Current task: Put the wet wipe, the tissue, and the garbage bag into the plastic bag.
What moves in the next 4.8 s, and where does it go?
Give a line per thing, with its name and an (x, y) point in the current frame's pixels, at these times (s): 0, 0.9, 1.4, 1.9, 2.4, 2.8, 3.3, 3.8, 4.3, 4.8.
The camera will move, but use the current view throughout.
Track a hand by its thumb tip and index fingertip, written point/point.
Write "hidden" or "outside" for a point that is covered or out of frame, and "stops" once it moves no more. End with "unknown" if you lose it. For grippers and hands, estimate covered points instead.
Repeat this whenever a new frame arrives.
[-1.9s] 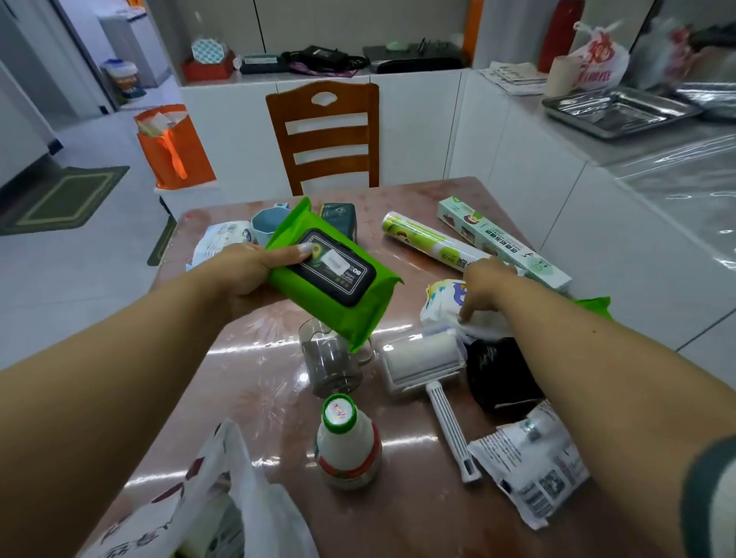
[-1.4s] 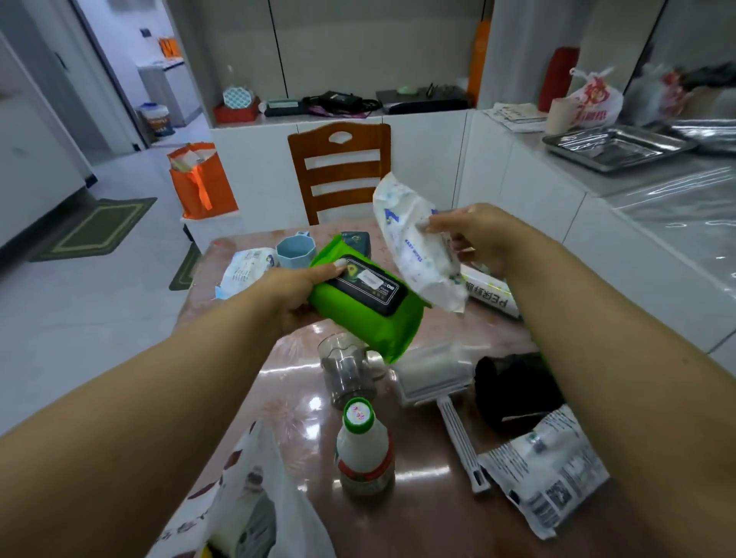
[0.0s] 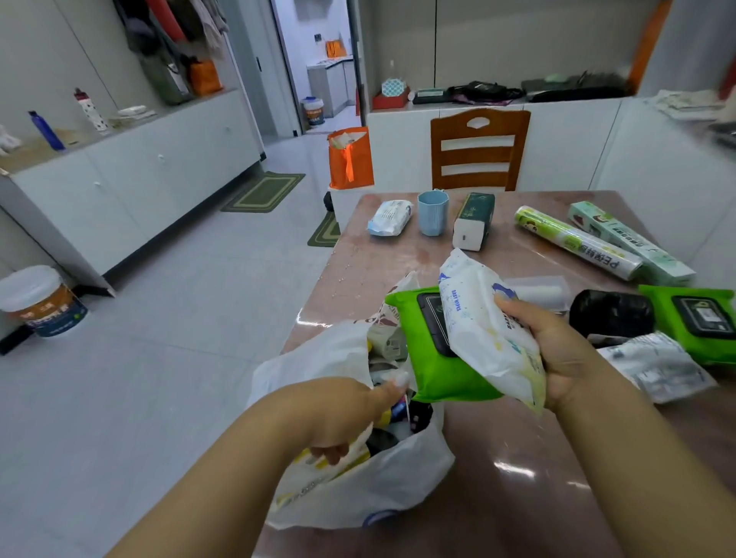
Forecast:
green wet wipe pack: (434, 347) (296, 404) (302, 388) stops
white and yellow wet wipe pack: (490, 328) (310, 351) (286, 348) stops
white and blue wet wipe pack: (390, 217) (390, 217) (390, 217) (390, 217) (390, 217) (390, 217) (396, 207) (379, 218) (544, 158) (599, 258)
green wet wipe pack: (695, 322) (695, 322) (695, 322) (695, 322) (695, 322) (695, 322) (695, 322) (695, 322) (684, 321) (672, 307)
white printed plastic bag: (354, 437) (350, 373) (348, 388) (360, 396) (379, 384) stops
left hand: (406, 372)/(382, 422) (173, 175)/(272, 202) (203, 187)/(283, 217) (282, 201)/(314, 241) (379, 130)/(356, 187) (430, 150)/(397, 176) (413, 219)/(386, 209) (390, 209)/(376, 218) (546, 140)/(559, 148) (591, 242)/(614, 249)
right hand: (508, 314)/(468, 298) (323, 322)/(319, 342) (420, 346)/(416, 334) (434, 307)/(450, 319) (429, 239)/(447, 263) (475, 197)/(490, 214) (492, 211)/(503, 226) (511, 216)/(523, 231) (699, 287)/outside (663, 301)/(697, 300)

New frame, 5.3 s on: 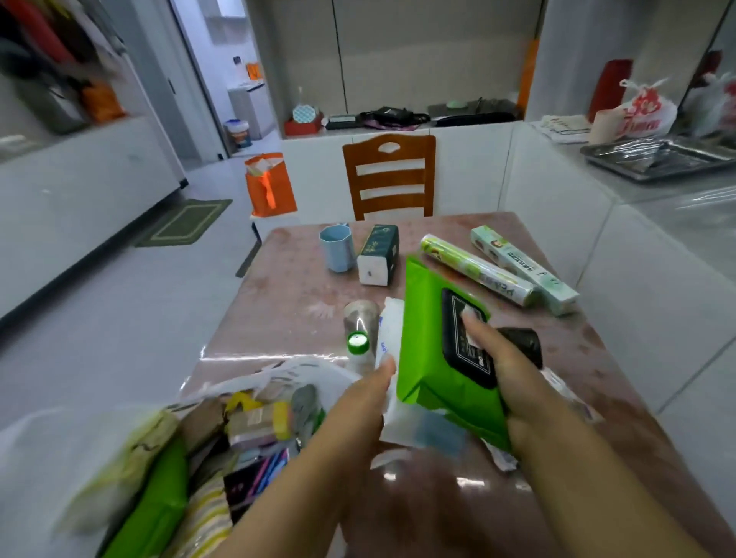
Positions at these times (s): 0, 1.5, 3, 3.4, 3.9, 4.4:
white and blue wet wipe pack: (403, 385) (223, 541) (261, 446) stops
green wet wipe pack: (451, 351) (252, 443) (318, 466) stops
white packet with barcode: (566, 397) (566, 397) (566, 397) (566, 397) (522, 406) (215, 482)
white printed plastic bag: (178, 466) outside outside (154, 554) stops
left hand: (399, 362)/(420, 376) (207, 458)/(212, 463) (217, 353)/(224, 336) (331, 350)/(336, 348) (337, 355)/(345, 354) (131, 351)/(153, 365)
right hand: (455, 319)/(428, 337) (344, 269)/(285, 302) (331, 307)/(333, 340) (519, 336)/(513, 371) (509, 404)/(513, 413) (269, 380)/(247, 355)

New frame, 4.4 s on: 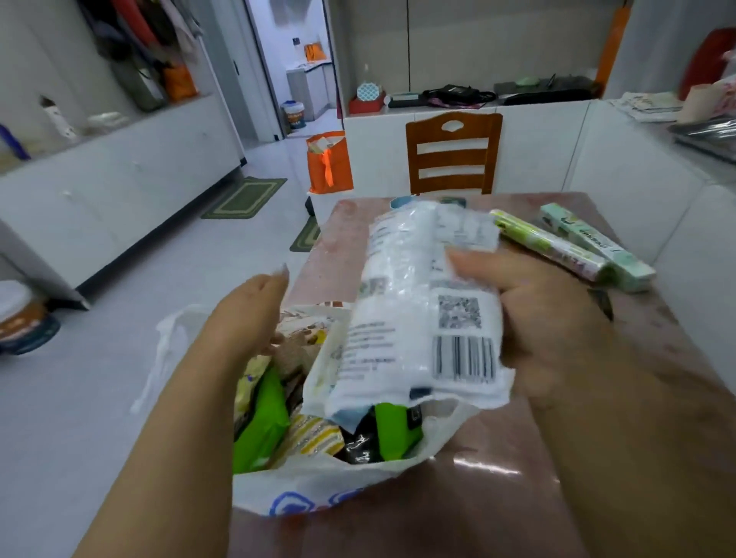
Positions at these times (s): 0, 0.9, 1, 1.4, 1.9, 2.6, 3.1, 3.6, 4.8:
white packet with barcode: (423, 308) (295, 363) stops
black garbage bag roll: (574, 312) (574, 312) (574, 312) (574, 312) (559, 317) (573, 338) (501, 234) (494, 243) (398, 323)
dark green tissue pack: (446, 220) (446, 220) (446, 220) (446, 220) (446, 220) (446, 220) (450, 209) (453, 211) (335, 412)
grey translucent mug: (435, 279) (435, 279) (435, 279) (435, 279) (442, 282) (443, 297) (434, 296) stops
left hand: (282, 265)/(289, 283) (313, 197)/(332, 235) (348, 172)/(361, 210) (438, 174)/(424, 205) (449, 256)/(428, 260) (433, 272)/(412, 274) (459, 234)/(434, 221) (455, 224)/(442, 210) (311, 373)/(318, 369)
right hand: (435, 263)/(416, 246) (316, 271)/(312, 267) (373, 215)/(365, 214) (539, 244)/(549, 256) (557, 336)/(565, 296) (552, 339)/(580, 323) (497, 235)/(510, 225) (491, 243)/(504, 234) (405, 298)/(399, 301)

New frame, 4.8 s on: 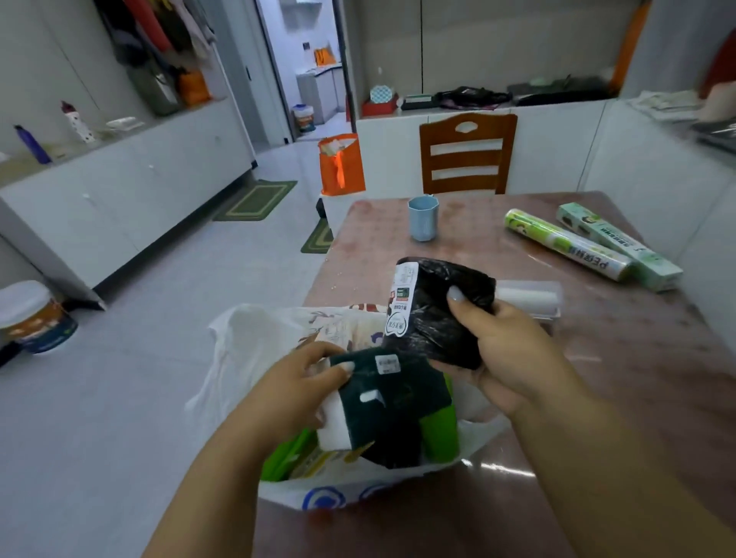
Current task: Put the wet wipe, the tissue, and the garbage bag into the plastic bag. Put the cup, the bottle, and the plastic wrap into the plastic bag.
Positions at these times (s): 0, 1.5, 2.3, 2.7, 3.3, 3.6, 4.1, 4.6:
black garbage bag roll: (439, 312) (456, 330) stops
dark green tissue pack: (383, 397) (574, 412) stops
white printed plastic bag: (339, 408) (365, 402) (500, 388) (502, 394) (495, 389) (499, 388) (532, 364) (532, 364)
left hand: (348, 363)/(354, 359) (228, 211)/(261, 226) (334, 132)/(368, 170) (410, 164)/(428, 188) (445, 189)/(440, 217) (457, 186)/(428, 228) (536, 116)/(483, 150) (474, 232)/(444, 252)
right hand: (442, 289)/(436, 292) (455, 346)/(465, 323) outside outside (644, 203)/(661, 203) (681, 183)/(726, 177) (522, 111)/(549, 130) (483, 217)/(492, 253)

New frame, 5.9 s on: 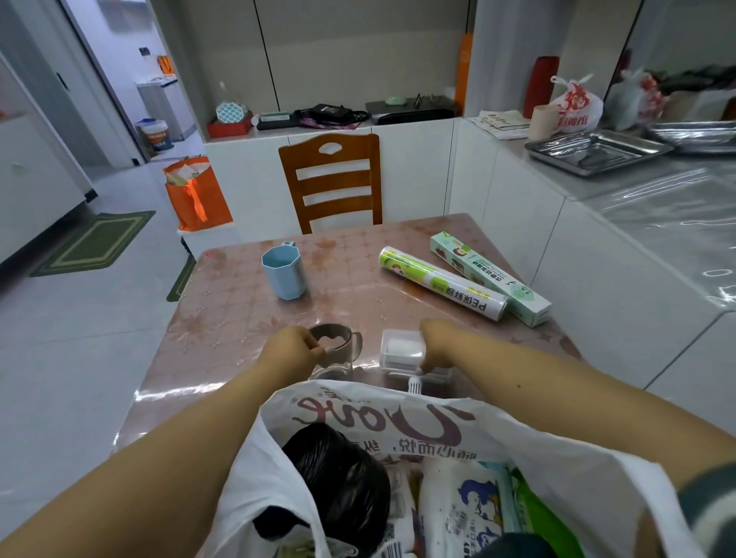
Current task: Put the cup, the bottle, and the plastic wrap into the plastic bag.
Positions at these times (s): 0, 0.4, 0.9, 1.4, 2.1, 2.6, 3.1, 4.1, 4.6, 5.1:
white lint roller: (405, 352) (415, 329) (422, 220) (423, 487) (451, 517) stops
grey translucent mug: (332, 349) (330, 357) (314, 380) (314, 380) (314, 380) (314, 380) (325, 365) outside outside outside
white printed plastic bag: (437, 477) (437, 477) (437, 477) (415, 537) outside (425, 488) (425, 488) outside outside outside
left hand: (326, 346)/(319, 354) (322, 359)/(310, 363) (267, 299)/(333, 366) (49, 358)/(153, 495) outside/(108, 522) (228, 255)/(278, 319) (306, 332)/(313, 378) (36, 482)/(211, 433) outside/(160, 486) outside/(104, 492)
right hand: (419, 374)/(422, 332) (429, 362)/(436, 326) (425, 198)/(428, 237) (419, 526)/(432, 460) (386, 476)/(436, 442) (323, 233)/(362, 245) (328, 329)/(349, 344) (337, 548)/outside outside (303, 387)/(308, 414)

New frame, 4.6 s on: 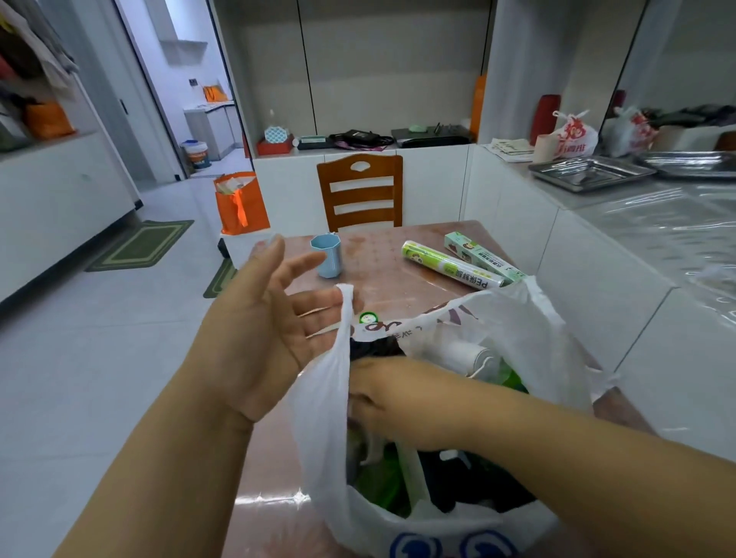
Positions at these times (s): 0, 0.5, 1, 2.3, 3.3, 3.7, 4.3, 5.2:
white bottle with green cap: (368, 320) (368, 320) (364, 313) (373, 284) stops
light blue cup: (327, 255) (327, 255) (327, 255) (327, 255) (327, 255) (327, 255) (328, 251) (420, 222)
white printed plastic bag: (443, 431) (403, 401) (389, 373) (439, 406) (421, 284) (404, 287) (399, 242) (423, 289)
left hand: (288, 236)/(335, 258) (259, 238)/(309, 264) (268, 240)/(312, 261) (279, 233)/(308, 244) (300, 140)/(316, 142) (307, 198)/(313, 205) (334, 243)/(334, 238) (417, 196)/(400, 212)
right hand: (343, 398)/(323, 394) (369, 273)/(373, 285) (358, 322)/(368, 317) (483, 290)/(503, 267) (508, 148)/(505, 128) (464, 180)/(471, 168) (387, 199)/(385, 197) (467, 195)/(482, 171)

